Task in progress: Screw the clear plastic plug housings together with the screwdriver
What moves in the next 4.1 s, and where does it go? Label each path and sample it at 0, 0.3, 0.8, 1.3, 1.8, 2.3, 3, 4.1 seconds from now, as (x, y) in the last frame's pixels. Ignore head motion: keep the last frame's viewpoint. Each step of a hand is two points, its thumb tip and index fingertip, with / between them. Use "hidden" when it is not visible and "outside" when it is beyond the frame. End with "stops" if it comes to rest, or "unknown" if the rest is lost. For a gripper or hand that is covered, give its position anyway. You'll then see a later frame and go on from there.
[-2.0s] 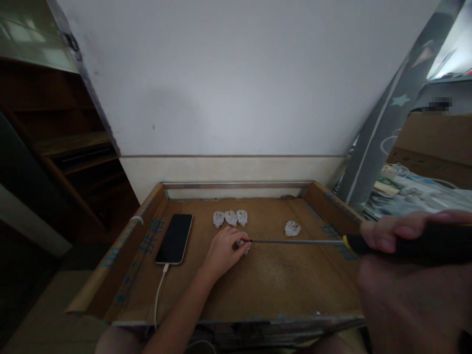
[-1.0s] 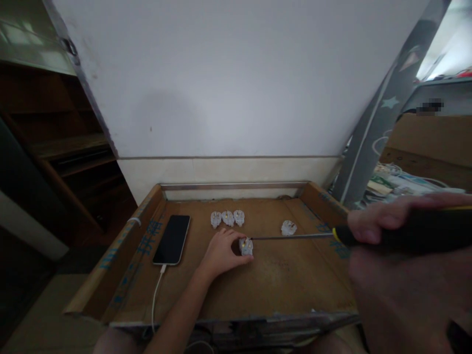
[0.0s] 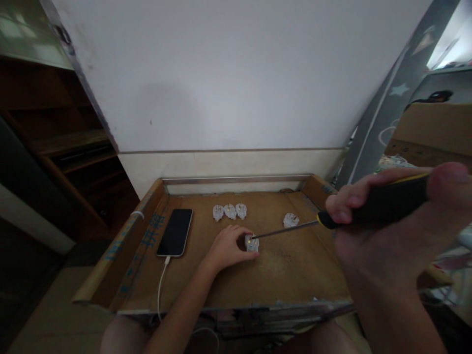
black and yellow screwdriver: (327, 219) (324, 218) (319, 218) (319, 219) (320, 219) (321, 219) (319, 221) (286, 199)
right hand: (458, 159)/(380, 183) (451, 156)/(378, 182) (429, 157)/(368, 183) (453, 153)/(377, 183) (431, 154)/(376, 186) (424, 154)/(373, 184) (443, 169)/(374, 190) (310, 148)/(307, 155)

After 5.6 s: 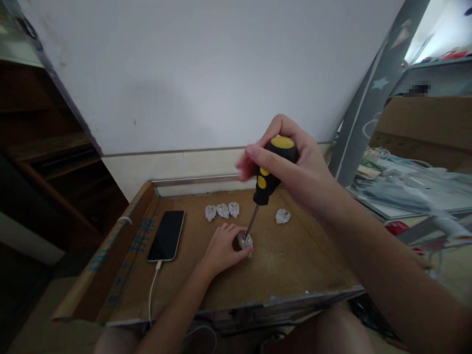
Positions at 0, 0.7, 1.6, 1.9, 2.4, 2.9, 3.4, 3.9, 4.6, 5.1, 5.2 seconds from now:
black and yellow screwdriver: (262, 195) (260, 195) (270, 189) (261, 192) (255, 192) (249, 194) (275, 204) (266, 194) (270, 201) (287, 197) (281, 200)
right hand: (247, 146)/(257, 152) (258, 138)/(242, 149) (275, 129)/(270, 138) (269, 123)/(242, 147) (248, 137)/(234, 138) (243, 137)/(224, 138) (292, 160)/(265, 141) (283, 137)/(253, 134) (293, 138)/(252, 136) (323, 120)/(283, 157) (323, 116)/(259, 144)

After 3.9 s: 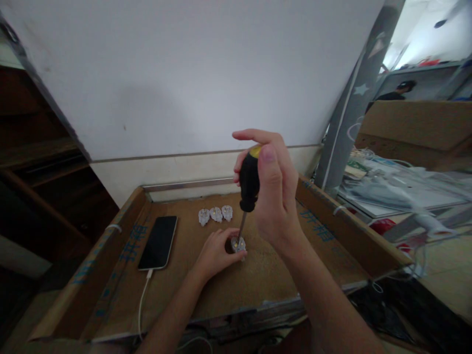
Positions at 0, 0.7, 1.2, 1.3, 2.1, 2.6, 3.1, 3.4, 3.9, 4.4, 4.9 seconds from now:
black and yellow screwdriver: (248, 202) (252, 208) (268, 204) (262, 206) (242, 206) (244, 202) (243, 199) (249, 202) (245, 203) (236, 207) (256, 223)
right hand: (261, 146)/(235, 142) (269, 147)/(234, 144) (297, 130)/(265, 164) (297, 126)/(242, 151) (241, 147)/(217, 159) (238, 140)/(215, 146) (240, 135)/(243, 157) (275, 152)/(252, 137) (238, 146)/(243, 157) (219, 159)/(241, 158) (266, 170)/(274, 180)

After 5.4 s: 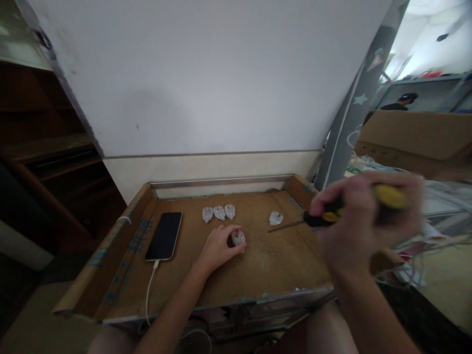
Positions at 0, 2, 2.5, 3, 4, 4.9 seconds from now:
black and yellow screwdriver: hidden (295, 199) (334, 219) (301, 225) (262, 208) (253, 186)
clear plastic plug housing: (238, 238) (239, 211) stops
clear plastic plug housing: (276, 218) (253, 241) (244, 245) (245, 244) (243, 243) (241, 236)
left hand: (243, 245)/(242, 229) (254, 247)/(253, 242) (242, 246)/(245, 233) (245, 247)/(245, 236) (247, 252)/(244, 237) (249, 250)/(244, 240)

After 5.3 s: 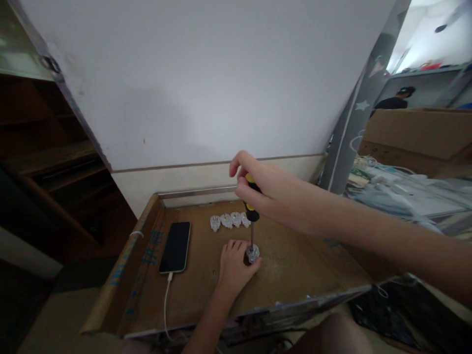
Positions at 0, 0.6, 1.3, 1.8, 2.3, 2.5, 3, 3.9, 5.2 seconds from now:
black and yellow screwdriver: (252, 213) (264, 205) (265, 214) (266, 216) (268, 214) (269, 214) (271, 211) (271, 212) (273, 214)
right hand: (237, 179)/(234, 179) (252, 194)/(254, 193) (267, 205)/(253, 203) (275, 210)/(254, 205) (281, 206)/(260, 202) (278, 205)/(260, 202) (278, 205)/(259, 197) (284, 202)/(270, 199) (288, 205)/(274, 202)

